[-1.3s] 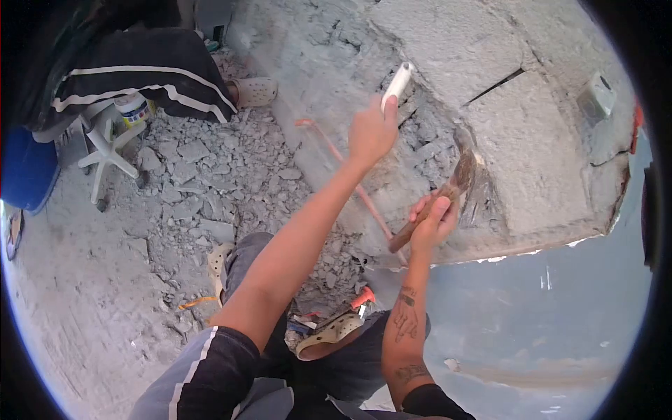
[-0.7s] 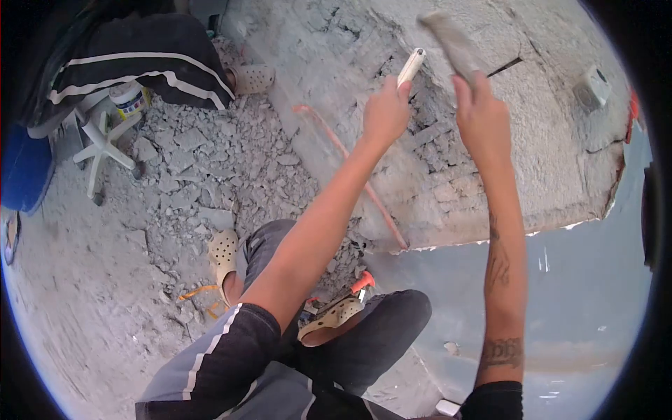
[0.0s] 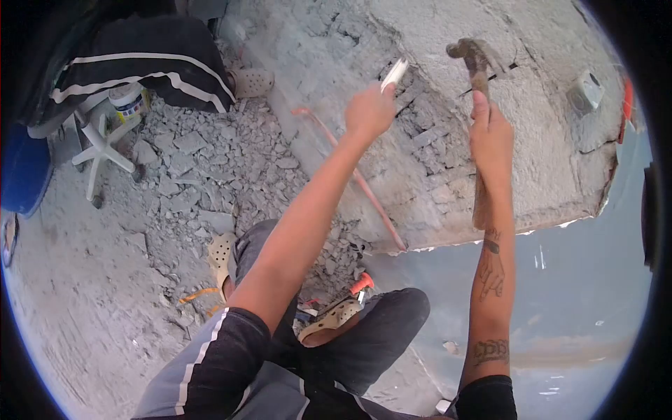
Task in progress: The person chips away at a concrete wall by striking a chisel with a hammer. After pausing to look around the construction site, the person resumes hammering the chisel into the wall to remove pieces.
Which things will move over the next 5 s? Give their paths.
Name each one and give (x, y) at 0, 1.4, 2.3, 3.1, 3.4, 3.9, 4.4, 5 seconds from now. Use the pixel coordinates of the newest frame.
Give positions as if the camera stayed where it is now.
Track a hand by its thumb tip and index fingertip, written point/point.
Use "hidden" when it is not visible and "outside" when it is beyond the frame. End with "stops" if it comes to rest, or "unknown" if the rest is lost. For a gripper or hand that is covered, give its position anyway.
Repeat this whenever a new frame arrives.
claw hammer with wooden handle: (481, 100) (484, 83) (459, 83) (504, 125) (500, 133) (475, 135) (431, 114) (482, 81)
white-handled chisel: (392, 79) (403, 72) (412, 83) (402, 69) (400, 69) (409, 82) (390, 81) (392, 61)
left hand: (391, 85)/(379, 94) (397, 75)/(394, 87) (408, 85)/(401, 93) (399, 77)/(393, 84) (396, 78)/(391, 86) (407, 94)/(393, 94) (390, 90)/(378, 94) (385, 68)/(386, 80)
right hand: (478, 93)/(477, 112) (473, 80)/(483, 92) (459, 90)/(477, 96) (502, 127)/(480, 138) (497, 136)/(469, 138) (449, 128)/(445, 125) (424, 109)/(428, 127) (474, 85)/(468, 85)

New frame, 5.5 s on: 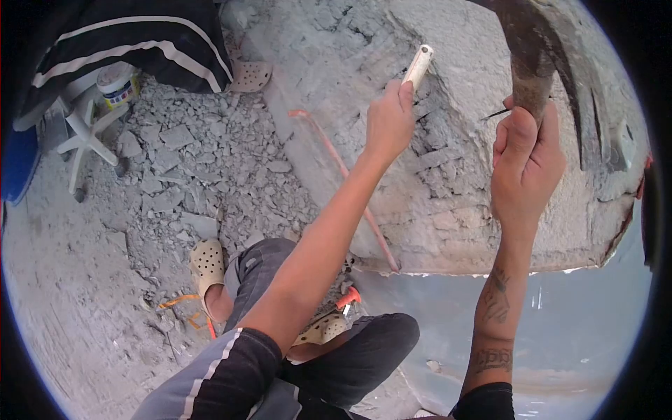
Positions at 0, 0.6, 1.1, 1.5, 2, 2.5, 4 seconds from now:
claw hammer with wooden handle: (531, 94) (535, 86) (540, 92) (479, 95) (488, 87) (562, 90) (411, 302)
white-handled chisel: (415, 72) (418, 71) (403, 72) (423, 75) (419, 76) (418, 76) (323, 196)
left hand: (409, 83)/(404, 95) (412, 83)/(404, 92) (397, 79)/(400, 91) (421, 89)/(408, 94) (417, 86)/(404, 95) (416, 86)/(402, 94) (324, 154)/(338, 178)
right hand: (524, 109)/(512, 100) (524, 100)/(511, 93) (533, 105)/(515, 96) (474, 100)/(484, 100) (472, 105)/(486, 111) (509, 74)/(509, 78) (419, 282)/(412, 289)

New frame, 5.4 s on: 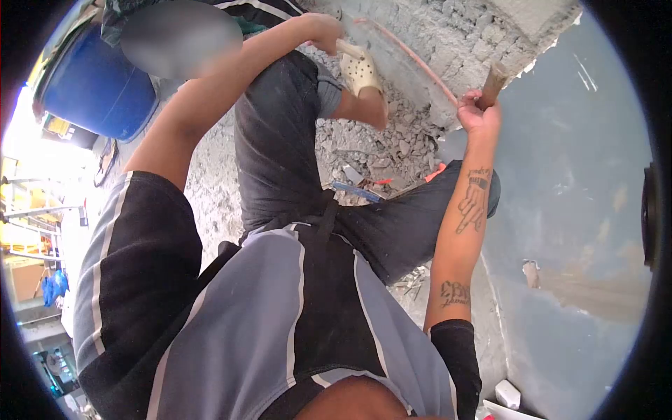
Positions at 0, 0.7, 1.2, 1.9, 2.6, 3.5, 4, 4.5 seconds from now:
claw hammer with wooden handle: (490, 89) (485, 94) (481, 83) (542, 133) (529, 148) (497, 96) (516, 82) (527, 94)
white-handled chisel: (348, 48) (357, 60) (366, 64) (371, 72) (399, 18) (477, 45) (487, 29) (489, 31)
left hand: (332, 52)/(330, 42) (344, 67)/(344, 57) (350, 71)/(354, 62) (355, 77)/(357, 69) (400, 25)/(393, 19) (468, 50)/(468, 39) (478, 34)/(476, 22) (482, 36)/(478, 25)
right hand: (487, 91)/(483, 90) (490, 94)/(478, 92) (472, 91)/(473, 78) (542, 108)/(511, 119) (525, 123)/(497, 127) (503, 99)/(477, 102) (521, 84)/(496, 84) (531, 96)/(505, 90)

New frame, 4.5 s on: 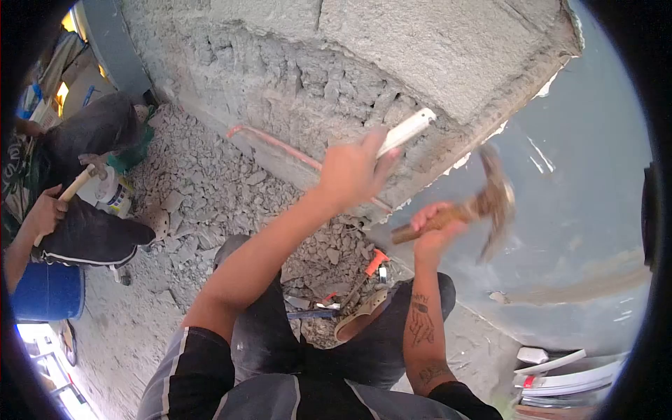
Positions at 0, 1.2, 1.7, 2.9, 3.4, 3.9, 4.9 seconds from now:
claw hammer with wooden handle: (462, 212) (464, 219) (462, 214) (450, 214) (434, 199) (457, 230) (464, 241)
white-handled chisel: (400, 134) (403, 126) (404, 138) (385, 151) (412, 140) (427, 143) (428, 140)
left hand: (392, 151)/(382, 129) (400, 143)/(389, 123) (400, 156)/(385, 144) (380, 164)/(369, 150) (401, 159)/(397, 133) (415, 159)/(413, 132) (416, 155)/(412, 134)
right hand: (469, 225)/(432, 208) (470, 234)/(431, 208) (462, 231)/(426, 210) (455, 230)/(416, 211) (444, 211)/(407, 206) (461, 248)/(420, 215) (461, 253)/(429, 220)

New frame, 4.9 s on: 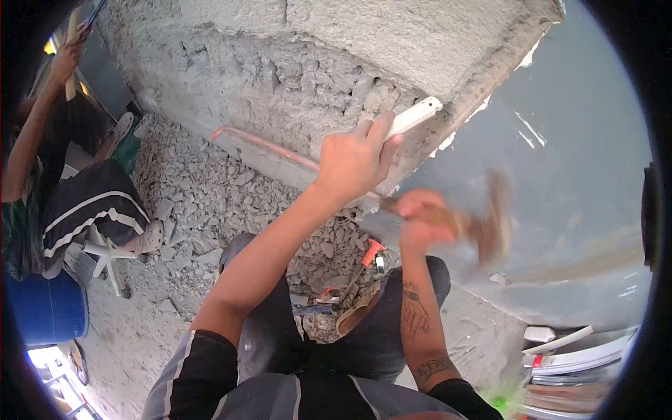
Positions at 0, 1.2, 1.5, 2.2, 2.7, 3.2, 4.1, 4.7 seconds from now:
claw hammer with wooden handle: (454, 223) (442, 206) (432, 180) (445, 197) (430, 177) (462, 212) (464, 223) (434, 175)
white-handled chisel: (406, 121) (392, 111) (391, 112) (399, 134) (398, 117) (406, 125) (401, 119) (400, 119)
left hand: (396, 137)/(390, 116) (381, 122)/(371, 117) (382, 124)/(367, 123) (395, 146)/(376, 134) (394, 127)/(374, 123) (395, 133)/(377, 132) (388, 127)/(378, 123) (393, 127)/(385, 128)
right hand: (451, 235)/(416, 204) (422, 195)/(405, 198) (428, 185)/(407, 192) (457, 212)/(409, 195) (440, 193)/(400, 187) (472, 220)/(423, 198) (455, 230)/(415, 204) (442, 184)/(405, 191)

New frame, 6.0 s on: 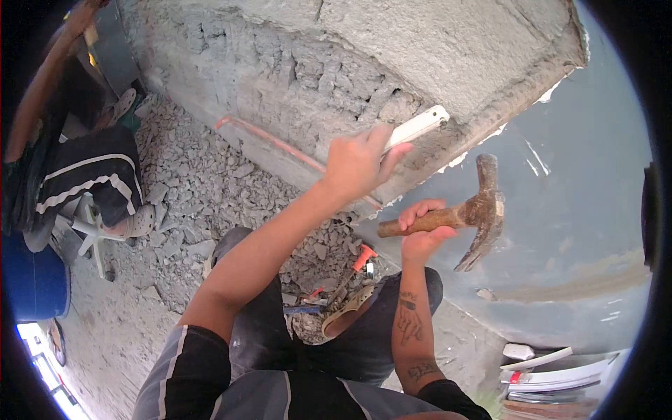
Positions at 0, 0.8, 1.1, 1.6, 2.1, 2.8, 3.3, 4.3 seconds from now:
claw hammer with wooden handle: (452, 218) (434, 248) (444, 199) (446, 251) (423, 180) (428, 174) (435, 198) (452, 212)
white-handled chisel: (412, 129) (400, 122) (399, 121) (397, 115) (397, 115) (397, 112) (394, 114) (367, 107)
left hand: (406, 147)/(390, 132) (396, 137)/(374, 127) (395, 137)/(372, 129) (396, 129)/(370, 125) (396, 128)/(370, 126) (394, 125)/(367, 120) (388, 125)/(371, 116) (363, 126)/(351, 111)
right hand: (456, 235)/(422, 209) (415, 264)/(406, 212) (446, 208)/(414, 198) (439, 265)/(419, 217) (424, 176)/(402, 187) (435, 179)/(406, 190) (440, 208)/(405, 195) (458, 225)/(433, 200)

